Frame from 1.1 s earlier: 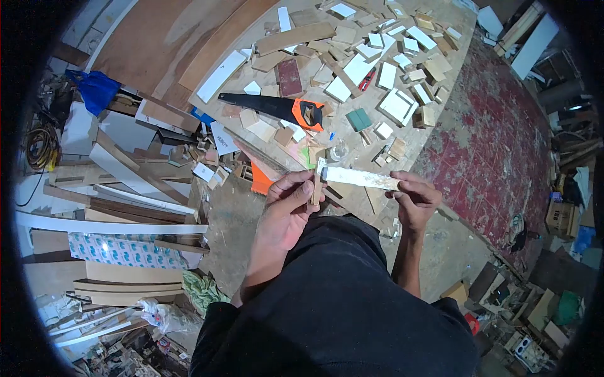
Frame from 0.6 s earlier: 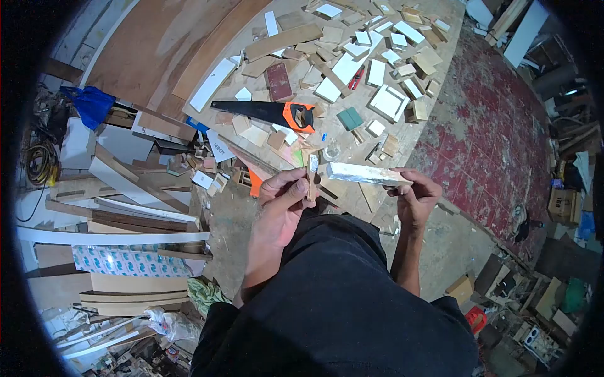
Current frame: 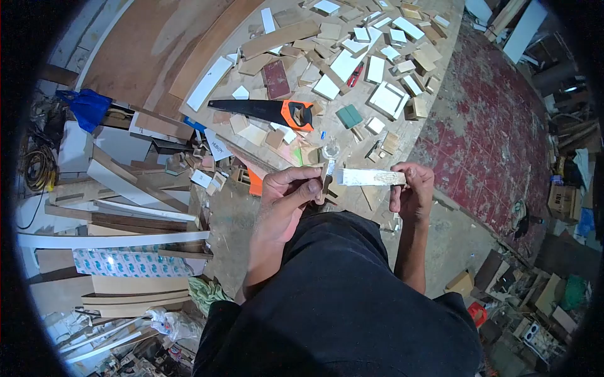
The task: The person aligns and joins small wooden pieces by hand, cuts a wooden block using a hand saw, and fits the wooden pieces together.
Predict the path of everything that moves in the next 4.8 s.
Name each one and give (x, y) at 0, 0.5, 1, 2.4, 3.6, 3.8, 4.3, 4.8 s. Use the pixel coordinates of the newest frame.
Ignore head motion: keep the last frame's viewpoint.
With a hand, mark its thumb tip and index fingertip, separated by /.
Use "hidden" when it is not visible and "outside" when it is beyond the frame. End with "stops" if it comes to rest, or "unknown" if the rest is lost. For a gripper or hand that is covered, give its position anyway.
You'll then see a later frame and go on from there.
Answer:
long white-faced wooden strip: (372, 177) (371, 175) (367, 181) (363, 172) (359, 168) (361, 167) (368, 169) (361, 166)
right hand: (412, 169)/(394, 168) (406, 175)/(389, 168) (405, 175)/(389, 181) (405, 174)/(388, 178) (396, 166)/(381, 171) (399, 167)/(383, 169) (397, 176)/(392, 161) (391, 172)/(386, 158)

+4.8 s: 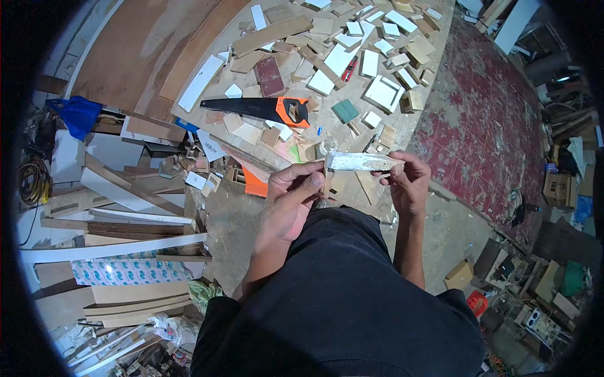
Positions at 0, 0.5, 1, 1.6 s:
small thin wooden piece: (327, 174) (323, 167) (316, 165) (327, 173)
left hand: (318, 176)/(320, 164) (314, 174)/(314, 160) (306, 170)/(307, 155) (318, 180)/(318, 166)
right hand: (397, 167)/(391, 153) (394, 164)/(389, 152) (395, 164)/(389, 151) (406, 158)/(388, 159)

